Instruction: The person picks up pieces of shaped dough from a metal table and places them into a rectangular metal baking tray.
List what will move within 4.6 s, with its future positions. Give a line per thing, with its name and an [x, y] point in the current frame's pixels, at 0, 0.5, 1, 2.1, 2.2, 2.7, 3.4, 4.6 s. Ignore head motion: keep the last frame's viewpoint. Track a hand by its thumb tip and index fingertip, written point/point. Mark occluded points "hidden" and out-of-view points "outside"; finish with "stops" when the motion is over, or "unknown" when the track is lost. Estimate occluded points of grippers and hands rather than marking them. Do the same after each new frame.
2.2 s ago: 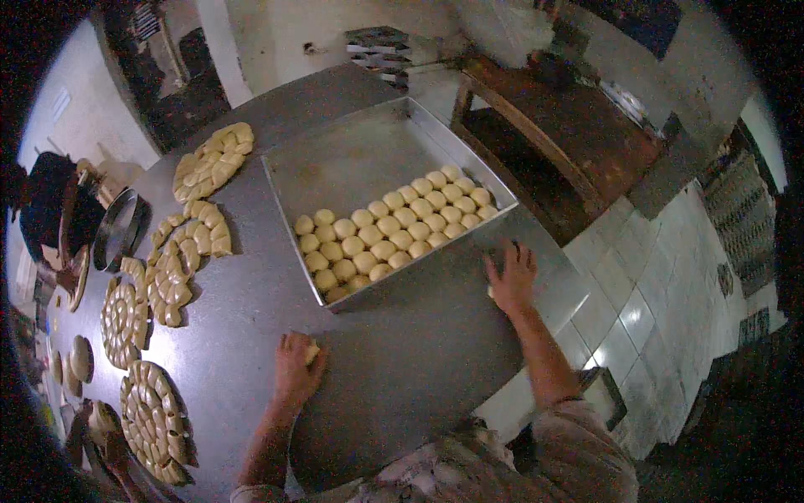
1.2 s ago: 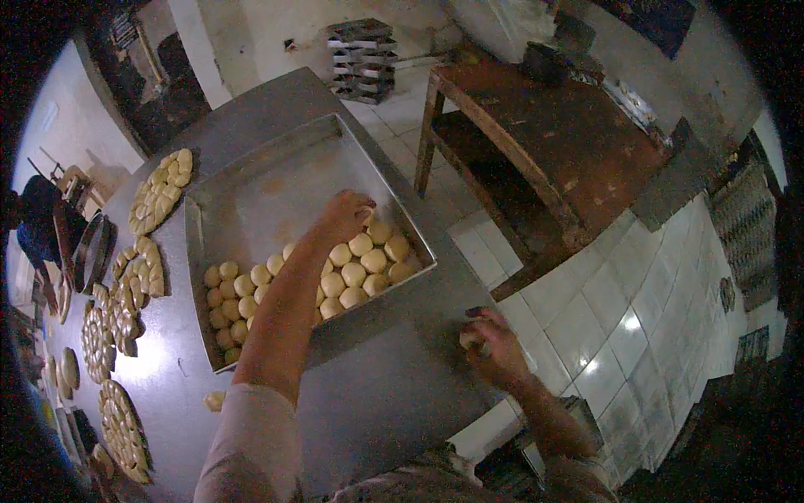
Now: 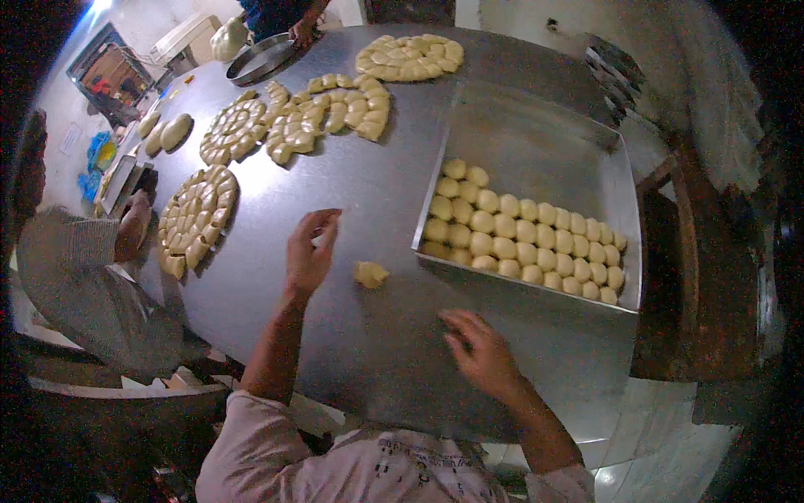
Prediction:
small dough piece: [369, 273] [474, 392] [554, 362] [636, 256] [646, 226] [502, 182] stops
small dough piece: hidden hidden hidden [359, 316] [363, 314] [415, 323] [579, 340] [521, 187]
small dough piece: hidden hidden hidden [328, 303] [333, 300] [382, 301] [356, 293] [438, 312]
left hand: [333, 221]/[337, 213] [279, 153]/[273, 163] [278, 155]/[273, 146] [351, 312]/[339, 297] [353, 311]/[341, 295] [383, 306]/[386, 296] [386, 303]/[376, 293] [412, 318]/[419, 314]
right hand: [449, 339]/[446, 317] [470, 391]/[476, 371] [553, 353]/[565, 353] [652, 262]/[657, 247] [661, 236]/[667, 222] [409, 331]/[418, 292] [563, 340]/[575, 337] [437, 310]/[435, 289]

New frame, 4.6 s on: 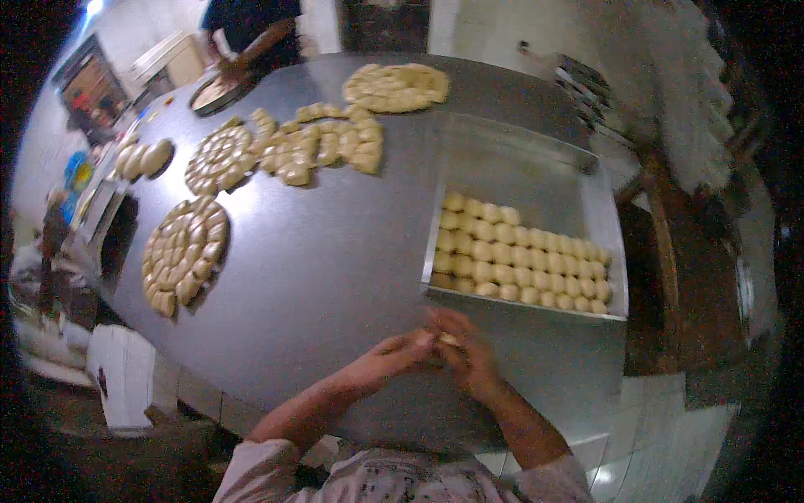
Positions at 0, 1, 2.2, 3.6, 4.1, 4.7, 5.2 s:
small dough piece: [446, 340] [571, 370] [532, 218] stops
small dough piece: hidden [315, 257] hidden [551, 218] stops
small dough piece: hidden [309, 237] [341, 299] [397, 315] [532, 398] [531, 385] [584, 357]
small dough piece: hidden hidden hidden hidden hidden [275, 139] [404, 287]
small dough piece: hidden hidden hidden hidden hidden [270, 153] [387, 295]
small dough piece: hidden hidden hidden hidden hidden [308, 162] [413, 348]
small dough piece: hidden hidden hidden hidden hidden [297, 145] [425, 320]
left hand: [425, 347]/[428, 343] [312, 237]/[310, 222] [358, 301]/[354, 296] [386, 310]/[397, 306] [306, 196]/[303, 201] [305, 147]/[290, 140] [397, 306]/[405, 290]
right hand: [449, 338]/[444, 319] [560, 362]/[571, 358] [542, 387]/[551, 369] [547, 220]/[548, 213] [535, 380]/[550, 362] [533, 370]/[551, 357] [565, 355]/[578, 346]

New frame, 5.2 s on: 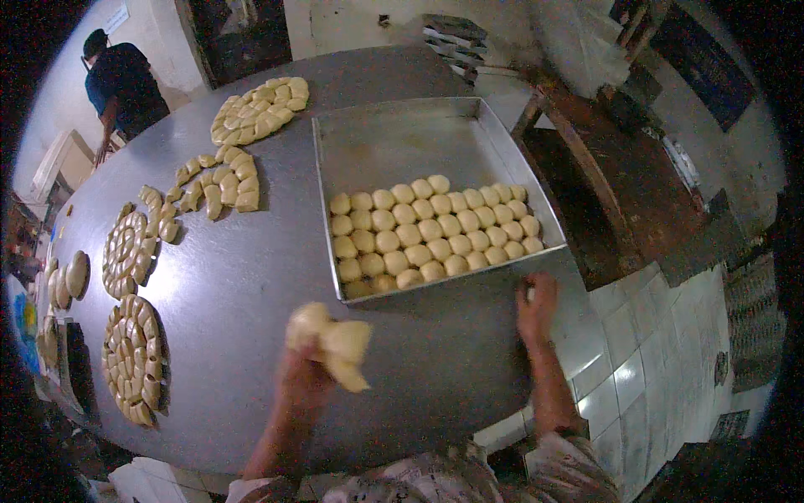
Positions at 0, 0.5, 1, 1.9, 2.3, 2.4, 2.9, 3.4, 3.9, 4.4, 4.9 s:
small dough piece: [530, 294] [522, 150] [446, 184] stops
small dough piece: [310, 319] [262, 347] [453, 365] [537, 290] [548, 201] [541, 148] [462, 180] stops
small dough piece: [300, 333] [252, 357] [350, 371] [315, 351] [317, 378] [346, 364] [485, 357] [542, 309] [511, 242] [473, 175] [478, 176]
small dough piece: [348, 371] [401, 380] [401, 380] [401, 380] [401, 380] [401, 380] [401, 380] [401, 398] [391, 383] [380, 356] [498, 356]
small dough piece: [345, 340] [404, 355] [404, 355] [404, 355] [404, 355] [404, 355] [406, 354] [386, 384] [361, 374] [351, 365] [301, 364]
left hand: [312, 340]/[315, 319] [266, 357]/[248, 335] [348, 373]/[347, 360] [346, 361]/[339, 357] [346, 370]/[329, 374] [370, 363]/[358, 362] [391, 363]/[390, 355] [392, 396]/[391, 375] [384, 372]/[370, 366] [372, 370]/[356, 348] [311, 362]/[319, 351]
right hand: [509, 303]/[518, 288] [511, 155]/[519, 145] [461, 365]/[451, 347] [520, 297]/[529, 291] [561, 202]/[561, 194] [536, 155]/[540, 145] [479, 365]/[476, 342] [527, 311]/[536, 311] [530, 311]/[538, 302] [494, 174]/[495, 168] [500, 352]/[503, 334]

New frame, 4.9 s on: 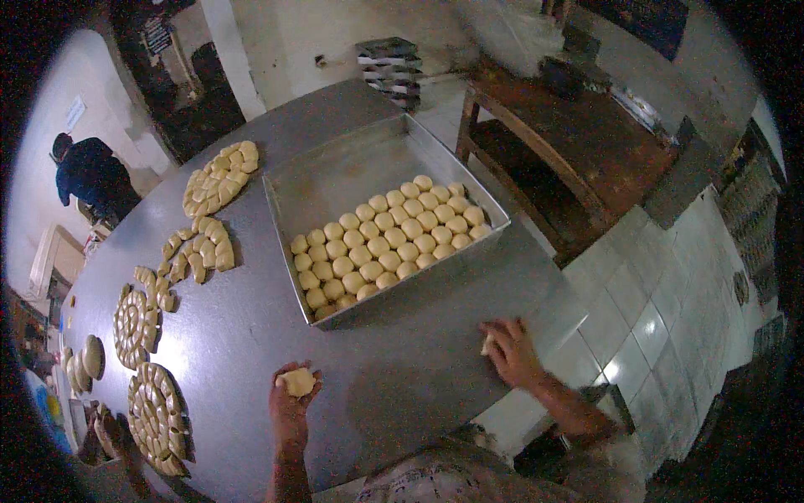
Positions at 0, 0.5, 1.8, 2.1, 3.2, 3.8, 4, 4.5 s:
small dough piece: [487, 343] hidden [446, 177] stops
small dough piece: [298, 381] [310, 382] [451, 348] hidden hidden [512, 270] [377, 158] [299, 228]
small dough piece: hidden hidden hidden hidden [211, 297] [244, 388] [242, 409] [336, 375]
small dough piece: hidden hidden hidden hidden [217, 324] [241, 404] [240, 424] [329, 383]
cluster of cut dough pieces: hidden hidden hidden [212, 256] [247, 336] [400, 372] stops
left hand: [303, 376]/[311, 367] [325, 376]/[314, 380] [367, 358]/[376, 353] [218, 294]/[213, 297] [234, 327]/[220, 308] [249, 400]/[245, 400] [243, 417]/[236, 415] [334, 390]/[327, 375]
right hand: [485, 339]/[483, 321] [499, 271]/[508, 263] [444, 347]/[433, 330] [476, 293]/[481, 275] [502, 282]/[507, 271] [508, 269]/[505, 252] [380, 160]/[383, 141] [364, 373]/[353, 358]

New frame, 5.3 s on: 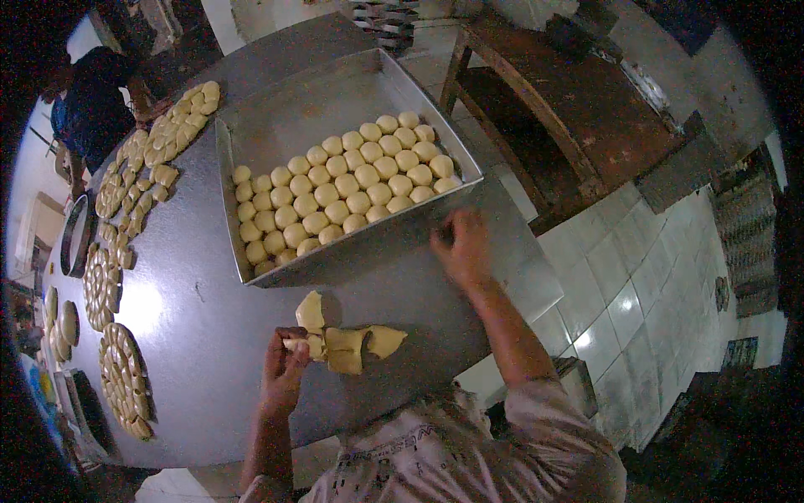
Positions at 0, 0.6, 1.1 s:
small dough piece: [379, 258] [458, 199] [213, 186]
small dough piece: [295, 345] [224, 374] [243, 339]
left hand: [306, 349]/[301, 342] [243, 370]/[232, 365] [232, 351]/[250, 337]
right hand: [441, 234]/[451, 227] [472, 196]/[474, 178] [241, 308]/[235, 289]

